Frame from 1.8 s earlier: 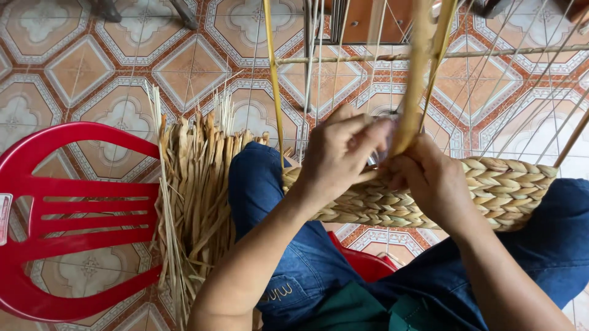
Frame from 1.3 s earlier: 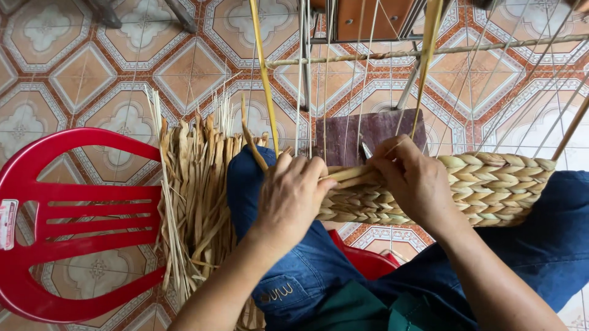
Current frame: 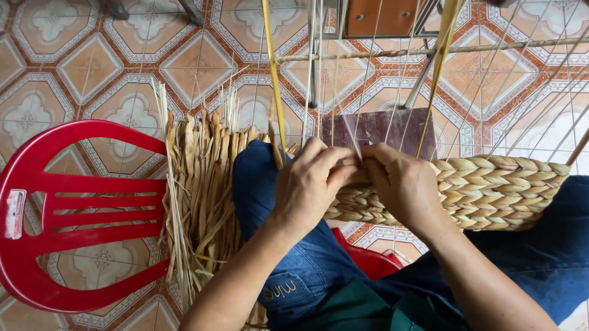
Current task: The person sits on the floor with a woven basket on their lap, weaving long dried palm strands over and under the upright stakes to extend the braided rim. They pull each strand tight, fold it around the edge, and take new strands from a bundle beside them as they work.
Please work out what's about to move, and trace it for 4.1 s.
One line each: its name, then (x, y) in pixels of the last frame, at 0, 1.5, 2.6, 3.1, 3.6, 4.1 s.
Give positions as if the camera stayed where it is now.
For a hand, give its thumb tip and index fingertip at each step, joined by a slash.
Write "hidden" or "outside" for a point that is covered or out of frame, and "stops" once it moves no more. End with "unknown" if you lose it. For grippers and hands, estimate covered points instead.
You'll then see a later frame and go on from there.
woven basket with upright stakes: (456, 193) (418, 198) (461, 194) (459, 192) (458, 192) (440, 193)
golden dried palm strand: (354, 165) (315, 234) (332, 220) (331, 225) (315, 240) hidden
pale tapered dried palm strand: hidden (213, 125) (249, 216) (253, 214) (254, 204) (231, 214)
left hand: (355, 168)/(348, 156) (211, 129)/(210, 129) (365, 167)/(363, 160) (363, 163)/(358, 158) (370, 167)/(363, 163) (331, 186)/(337, 170)
right hand: (368, 161)/(369, 155) (411, 182)/(402, 174) (393, 167)/(398, 162) (394, 184)/(401, 181) (382, 182)/(386, 174) (387, 152)/(387, 141)

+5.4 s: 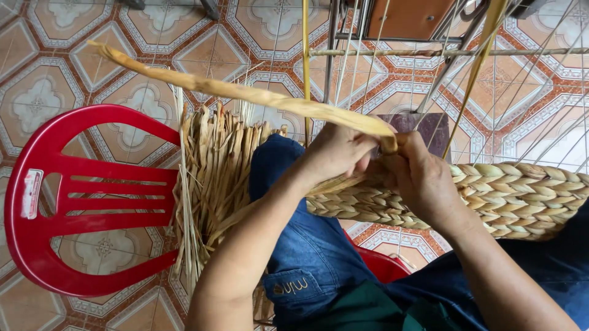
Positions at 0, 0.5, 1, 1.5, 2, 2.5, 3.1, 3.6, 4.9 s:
woven basket with upright stakes: (465, 199) (466, 195) (472, 199) (459, 197) (459, 198) (461, 198) (460, 196) (456, 196) (454, 193)
golden dried palm strand: (248, 94) (273, 160) (277, 160) (274, 157) (264, 154) (310, 155) (264, 148) (330, 164) (298, 163)
pale tapered dried palm strand: (322, 188) (318, 224) (327, 205) (336, 184) (358, 154) (315, 140) (324, 91) (238, 109) (289, 141)
left hand: (384, 139)/(383, 138) (359, 168)/(349, 142) (362, 179)/(353, 161) (318, 197)/(307, 197) (350, 152)/(348, 153) (314, 147)/(323, 136) (357, 125)/(363, 127) (262, 137)/(292, 132) (291, 159)/(285, 142)
right hand: (392, 154)/(394, 146) (379, 160)/(372, 151) (391, 153)/(391, 138) (361, 164)/(360, 151) (371, 158)/(372, 150) (364, 165)/(365, 149) (381, 146)/(377, 141) (359, 140)/(362, 142) (341, 160)/(342, 149)

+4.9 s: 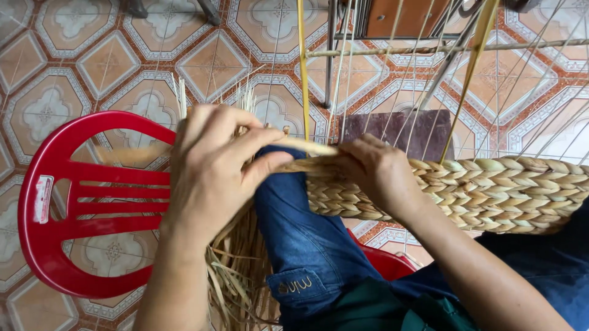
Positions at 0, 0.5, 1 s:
golden dried palm strand: (299, 165) (247, 170) (311, 183)
pale tapered dried palm strand: (290, 143) (331, 65) (317, 162)
left hand: (292, 161)/(285, 145) (319, 115)/(332, 131) (307, 166)/(294, 157)
right hand: (342, 162)/(342, 150) (354, 146)/(357, 143) (345, 151)/(349, 145)

